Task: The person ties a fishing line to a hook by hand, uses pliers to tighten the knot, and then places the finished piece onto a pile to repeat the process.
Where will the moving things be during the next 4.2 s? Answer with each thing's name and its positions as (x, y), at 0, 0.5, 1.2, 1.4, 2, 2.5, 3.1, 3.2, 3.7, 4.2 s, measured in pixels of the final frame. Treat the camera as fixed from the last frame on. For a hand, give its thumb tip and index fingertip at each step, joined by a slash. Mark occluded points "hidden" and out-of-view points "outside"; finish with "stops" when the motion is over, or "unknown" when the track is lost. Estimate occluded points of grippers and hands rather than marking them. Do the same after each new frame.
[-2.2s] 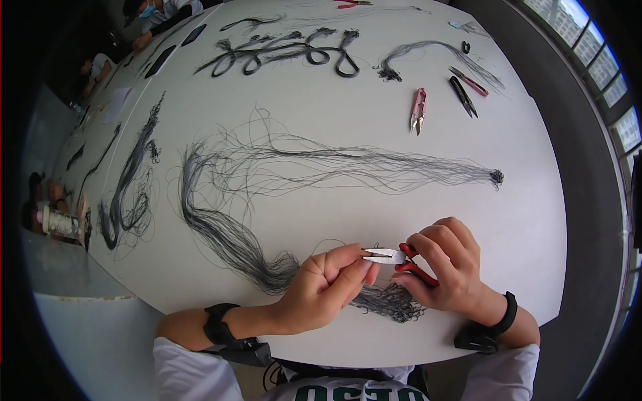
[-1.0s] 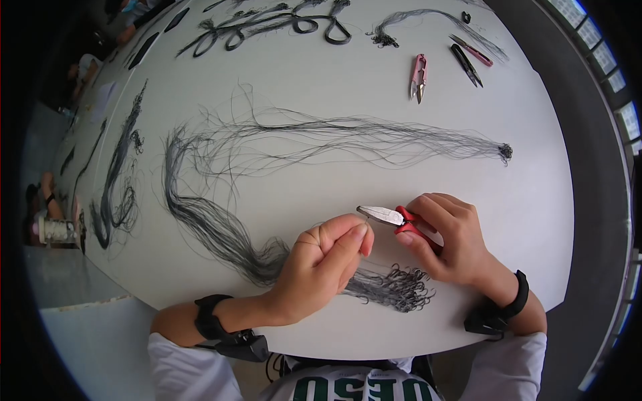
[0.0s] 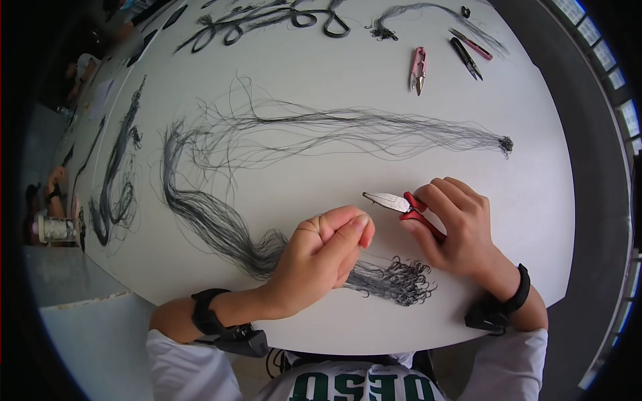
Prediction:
fishing hook with thin line: (370, 205) (387, 228) (396, 262) (401, 265) (396, 266) (395, 272) (396, 269) (398, 270) (396, 270) (401, 267)
left hand: (360, 215)/(362, 247) (372, 232)/(367, 264) (378, 267)/(386, 269) (379, 265)/(392, 259) (376, 266)/(389, 261) (371, 268)/(387, 269) (371, 266)/(385, 264) (373, 265)/(388, 266) (370, 269)/(385, 267) (372, 267)/(386, 261)
right hand: (404, 221)/(421, 203) (412, 217)/(417, 196) (411, 275)/(406, 281) (414, 273)/(403, 282) (414, 268)/(411, 267) (411, 280)/(407, 276) (411, 281)/(409, 276) (411, 279)/(404, 289) (415, 271)/(410, 273) (415, 265)/(410, 286)

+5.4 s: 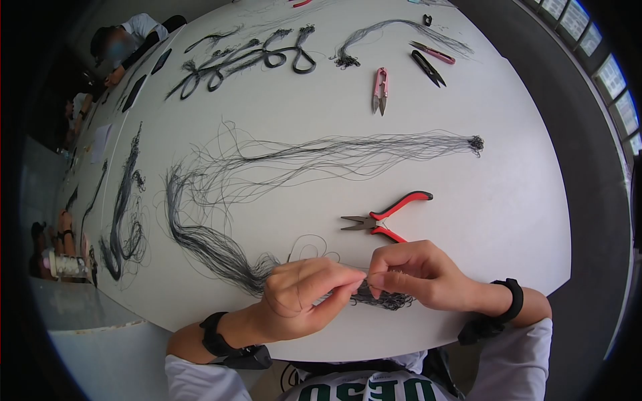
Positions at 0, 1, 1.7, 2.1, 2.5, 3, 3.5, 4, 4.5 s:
fishing hook with thin line: (366, 277) (446, 163) (478, 144) hidden hidden hidden hidden hidden hidden
left hand: (347, 280)/(359, 275) (261, 171)/(294, 171) (190, 153)/(220, 142) (309, 230)/(326, 235) (317, 242)/(331, 245) (341, 275)/(340, 265) (335, 264)/(340, 258) (274, 184)/(281, 214) (262, 179)/(261, 219)
right hand: (376, 281)/(374, 294) (450, 160)/(449, 165) (481, 144)/(483, 152) (413, 229)/(415, 226) (390, 281)/(382, 270) (390, 265)/(379, 258) (394, 264)/(388, 259) (393, 270)/(394, 262) (397, 269)/(392, 263)

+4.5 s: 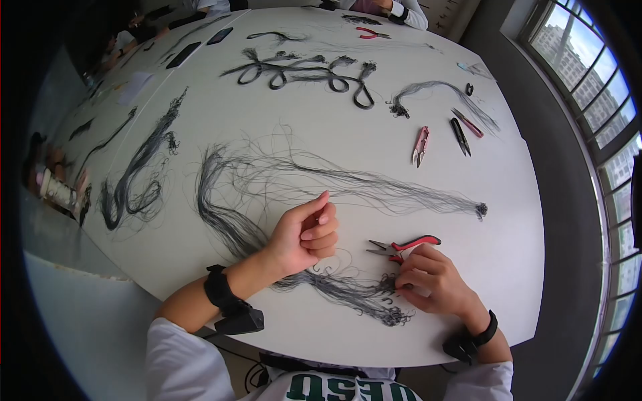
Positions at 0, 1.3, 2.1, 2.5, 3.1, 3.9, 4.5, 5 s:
fishing hook with thin line: (395, 289) (392, 290) (391, 284) (387, 271) (392, 283) (392, 289) (402, 281) (364, 326)
left hand: (323, 190)/(315, 222) (343, 216)/(341, 237) (334, 251)/(331, 245) (369, 286)/(374, 284) (377, 284)/(377, 286) (378, 295)/(385, 297) (366, 258)/(381, 276) (333, 194)/(374, 148)
right hand: (404, 291)/(404, 284) (400, 290)/(400, 287) (402, 291)/(402, 284) (404, 272)/(395, 259) (407, 283)/(403, 282) (397, 294)/(383, 277) (417, 282)/(406, 292) (377, 319)/(380, 320)

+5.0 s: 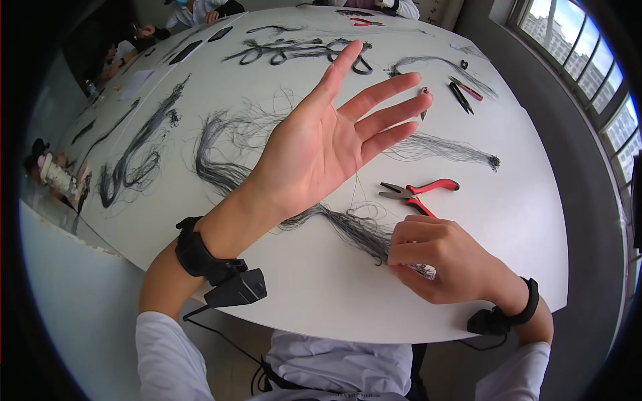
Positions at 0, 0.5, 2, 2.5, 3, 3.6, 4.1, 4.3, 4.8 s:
fishing hook with thin line: (387, 260) (533, 225) (408, 242) (494, 182) (495, 146) (382, 239) (487, 149) (491, 150) (515, 164)
left hand: (336, 61)/(372, 46) (397, 105)/(434, 172) (430, 155)/(441, 184) (451, 177)/(406, 319) (421, 147)/(397, 326) (387, 97)/(473, 157) (418, 232)/(408, 294) (419, 249)/(419, 283) (430, 243)/(435, 264)
right hand: (402, 266)/(405, 266) (558, 243)/(508, 262) (423, 251)/(424, 251) (545, 141)/(521, 169) (496, 140)/(487, 157) (388, 249)/(389, 242) (497, 145)/(500, 148) (504, 152)/(507, 155) (532, 154)/(530, 173)

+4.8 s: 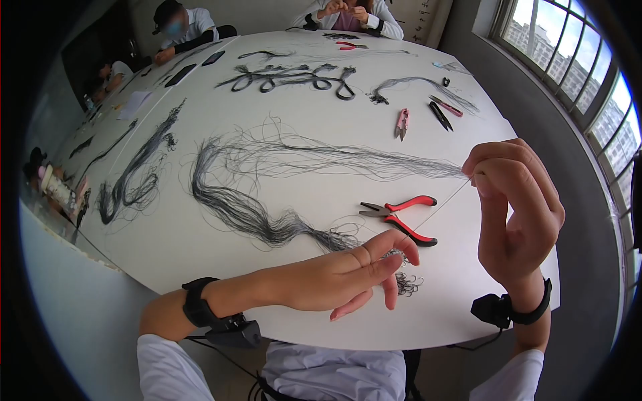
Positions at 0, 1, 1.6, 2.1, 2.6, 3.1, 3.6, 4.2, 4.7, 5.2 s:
fishing hook with thin line: (471, 177) (345, 269) (372, 257) (369, 269) (373, 281) (378, 272) (379, 250) (360, 190) (361, 191) (362, 206)
left hand: (399, 253)/(409, 273) (377, 190)/(404, 178) (359, 257)/(361, 279) (362, 263)/(371, 286) (358, 291)/(360, 318) (368, 283)/(360, 314) (374, 259)/(374, 288) (356, 199)/(356, 232) (355, 199)/(363, 226) (359, 215)/(370, 236)
right hand: (484, 166)/(481, 184) (364, 282)/(359, 276) (389, 268)/(385, 266) (388, 283)/(385, 273) (396, 286)/(395, 278) (399, 280)/(395, 272) (396, 259)/(393, 252) (407, 228)/(412, 215) (399, 227)/(406, 210) (387, 234)/(405, 211)

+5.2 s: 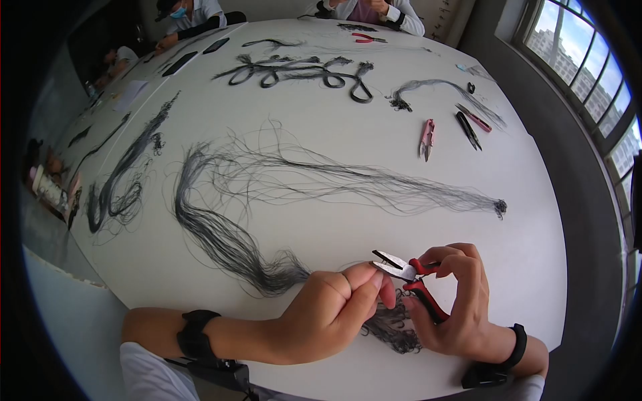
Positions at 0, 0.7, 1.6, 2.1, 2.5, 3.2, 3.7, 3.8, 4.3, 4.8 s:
red-handled long-nose pliers: (414, 275) (418, 282) (418, 273) (421, 274) (419, 274) (423, 271) (425, 262) (434, 264) stops
fishing hook with thin line: (377, 264) (383, 267) (381, 266) (383, 269) (384, 265) (385, 271) (404, 309) (405, 311) (408, 323) (409, 329)
left hand: (372, 279)/(383, 302) (376, 282)/(382, 306) (380, 276)/(381, 305) (377, 280)/(374, 312) (376, 280)/(374, 309) (376, 280)/(374, 311) (394, 312)/(370, 348) (394, 315)/(371, 350) (395, 329)/(394, 328) (387, 330)/(403, 323)
right hand: (403, 297)/(431, 276) (407, 298)/(422, 275) (411, 289)/(424, 268) (414, 289)/(428, 269) (412, 295)/(423, 276) (418, 287)/(421, 275) (423, 277)/(429, 250) (423, 283)/(430, 254) (419, 330)/(419, 330) (411, 339)/(407, 333)

